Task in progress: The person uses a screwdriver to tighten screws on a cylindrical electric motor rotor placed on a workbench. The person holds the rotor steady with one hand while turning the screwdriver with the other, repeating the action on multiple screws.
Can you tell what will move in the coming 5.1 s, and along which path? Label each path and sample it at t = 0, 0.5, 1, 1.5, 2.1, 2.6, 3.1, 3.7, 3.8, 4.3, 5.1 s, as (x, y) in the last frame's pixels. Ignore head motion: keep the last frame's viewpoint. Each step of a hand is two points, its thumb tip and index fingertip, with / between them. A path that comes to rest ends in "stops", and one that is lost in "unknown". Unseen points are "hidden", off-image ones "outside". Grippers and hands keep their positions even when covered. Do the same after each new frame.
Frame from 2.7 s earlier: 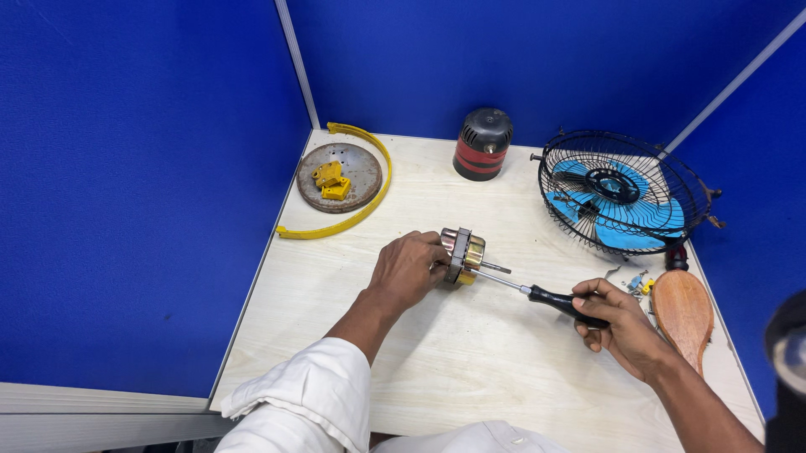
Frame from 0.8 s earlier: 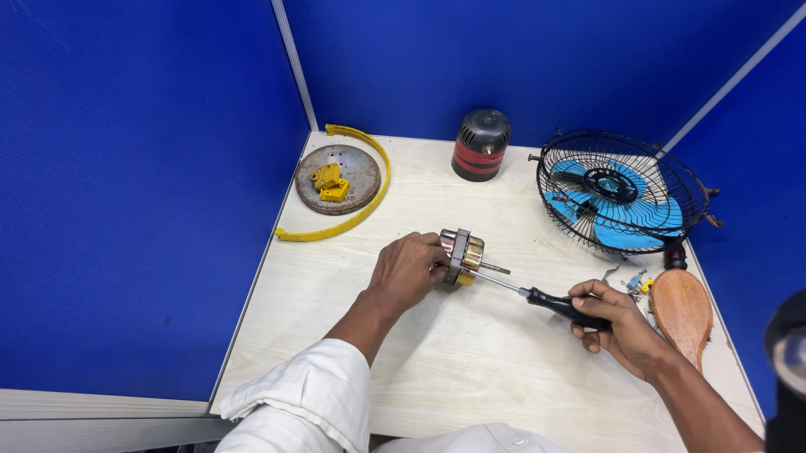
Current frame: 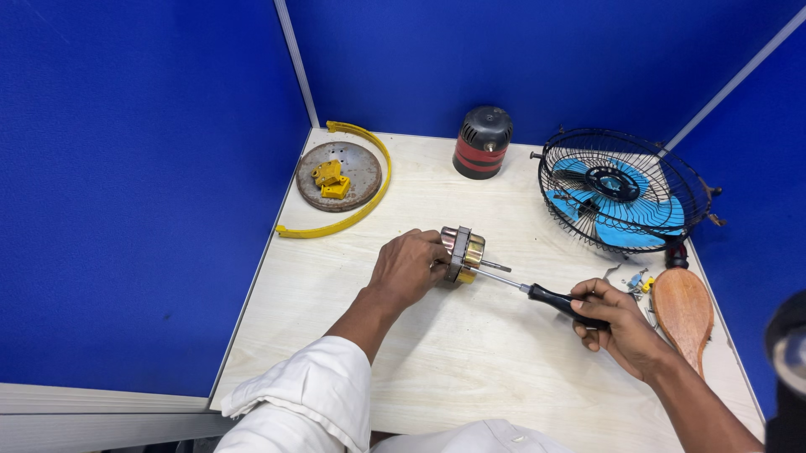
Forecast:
right hand: (574, 299)/(570, 298) (579, 291)/(576, 296) (583, 286)/(578, 301) (585, 286)/(574, 306) (574, 298)/(572, 296) stops

